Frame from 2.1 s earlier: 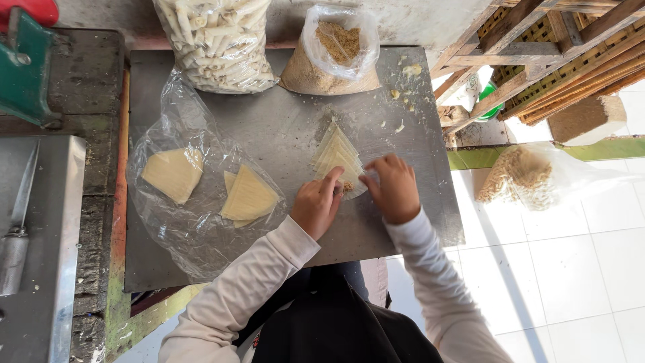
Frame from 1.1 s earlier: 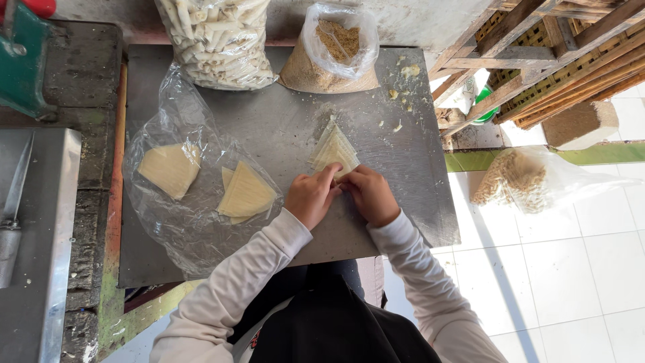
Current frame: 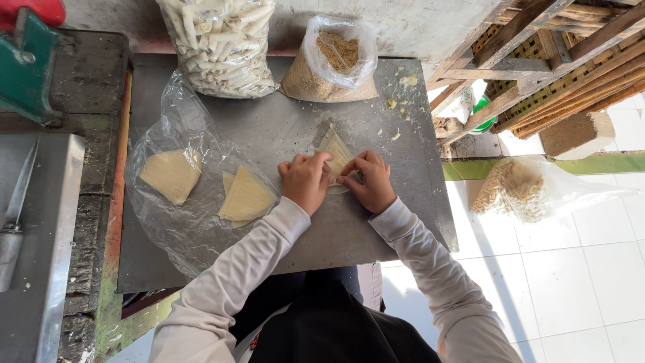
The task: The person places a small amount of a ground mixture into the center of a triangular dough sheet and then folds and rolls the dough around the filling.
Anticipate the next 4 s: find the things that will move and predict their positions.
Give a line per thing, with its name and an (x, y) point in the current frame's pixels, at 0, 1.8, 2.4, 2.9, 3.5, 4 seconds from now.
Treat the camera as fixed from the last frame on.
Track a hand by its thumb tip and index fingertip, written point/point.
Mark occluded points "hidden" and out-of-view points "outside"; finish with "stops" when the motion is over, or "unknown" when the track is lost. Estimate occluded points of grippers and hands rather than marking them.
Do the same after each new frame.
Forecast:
left hand: (332, 178)/(330, 163) (318, 183)/(311, 155) (317, 183)/(314, 158) (311, 182)/(313, 157) (315, 178)/(308, 150) (317, 179)/(308, 151)
right hand: (341, 181)/(345, 177) outside (335, 52)/(348, 46) (341, 45)/(344, 39) (341, 47)/(344, 42) (360, 53)/(361, 52)

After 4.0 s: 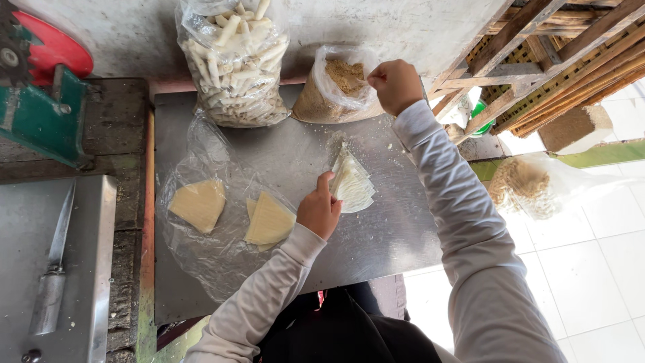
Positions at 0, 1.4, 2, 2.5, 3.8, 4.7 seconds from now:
small clear plastic spoon: (361, 83) (381, 193) (346, 68) stops
left hand: (341, 201)/(330, 176) (341, 204)/(333, 177) (350, 202)/(342, 174) (348, 201)/(342, 174) (351, 192)/(345, 173) (349, 192)/(348, 184)
right hand: (370, 79)/(370, 78) (410, 192)/(397, 190) (374, 152)/(378, 148) (369, 196)/(371, 195) (352, 195)/(357, 188) (359, 191)/(363, 186)

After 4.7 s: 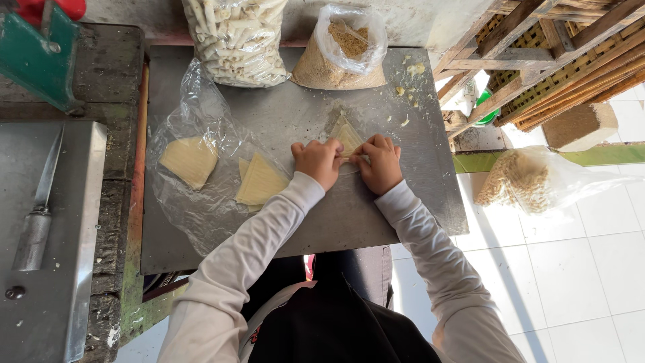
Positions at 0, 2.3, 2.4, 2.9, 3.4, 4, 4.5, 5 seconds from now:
small clear plastic spoon: (351, 34) (351, 34) (351, 34) (351, 34) (373, 41) (355, 159) (377, 145) (345, 38)
left hand: (341, 159)/(341, 151) (326, 161)/(326, 136) (328, 157)/(326, 133) (328, 165)/(321, 133) (325, 165)/(321, 134) (326, 164)/(320, 135) (330, 161)/(322, 135) (337, 165)/(328, 134)
right hand: (351, 160)/(357, 156) outside outside (365, 31)/(361, 31) (392, 41)/(390, 41) (371, 161)/(366, 157) (397, 145)/(389, 144) (370, 86)/(375, 85)

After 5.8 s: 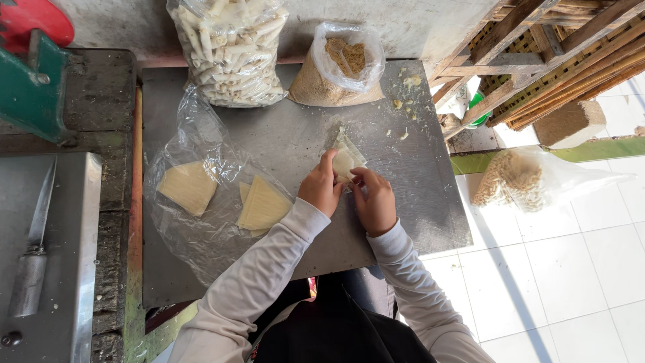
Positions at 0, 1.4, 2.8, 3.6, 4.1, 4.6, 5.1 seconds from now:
triangular dough sheet: (345, 167) (340, 159) (333, 141) hidden hidden hidden hidden
left hand: (342, 185)/(334, 152) (335, 167)/(331, 151) (334, 180)/(317, 142) (329, 178)/(320, 148) (326, 177)/(321, 148) (323, 180)/(320, 148) (320, 182)/(321, 147)
right hand: (354, 185)/(354, 173) (341, 170)/(347, 165) (342, 145)/(345, 137) unknown

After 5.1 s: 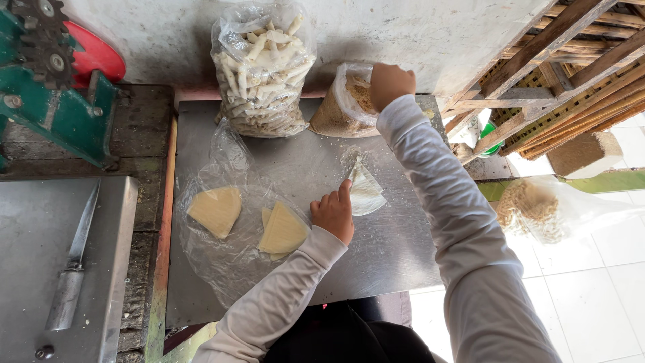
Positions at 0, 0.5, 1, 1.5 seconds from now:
small clear plastic spoon: hidden (386, 101) (398, 166) (387, 209)
right hand: (379, 85)/(378, 84) (397, 97)/(397, 97) (425, 169)/(419, 168) (416, 207)/(406, 205)

